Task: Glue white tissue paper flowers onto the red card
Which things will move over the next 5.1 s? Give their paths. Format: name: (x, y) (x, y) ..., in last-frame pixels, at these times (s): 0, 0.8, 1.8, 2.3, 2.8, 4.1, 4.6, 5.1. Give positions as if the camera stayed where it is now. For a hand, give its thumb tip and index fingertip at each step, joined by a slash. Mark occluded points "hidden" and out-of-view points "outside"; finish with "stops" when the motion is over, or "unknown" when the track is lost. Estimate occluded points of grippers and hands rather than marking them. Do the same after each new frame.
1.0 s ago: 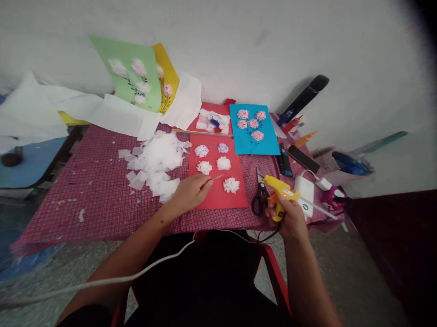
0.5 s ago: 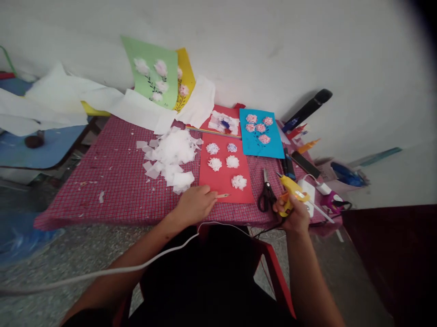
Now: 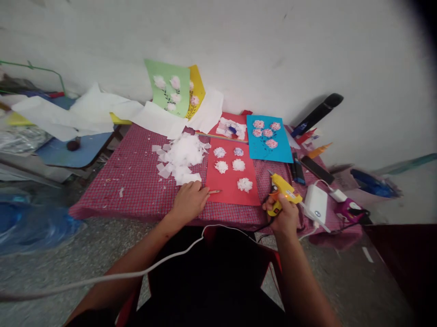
yellow hot glue gun: (284, 190) (282, 193) (284, 192) (283, 192) (279, 191) (267, 177) (265, 178) (264, 175)
small white tissue paper square: hidden hidden hidden (179, 173) (209, 176) (242, 171) stops
left hand: (208, 194)/(206, 192) (184, 184)/(189, 178) (180, 176)/(178, 178) (179, 177)/(180, 176) (208, 179)/(205, 180) (239, 170)/(241, 170) stops
right hand: (279, 194)/(275, 194) (273, 198)/(272, 197) (277, 198)/(274, 197) (274, 198)/(273, 198) (272, 195)/(272, 202) (262, 184)/(262, 187) (261, 185)/(259, 187) (261, 183)/(258, 185)

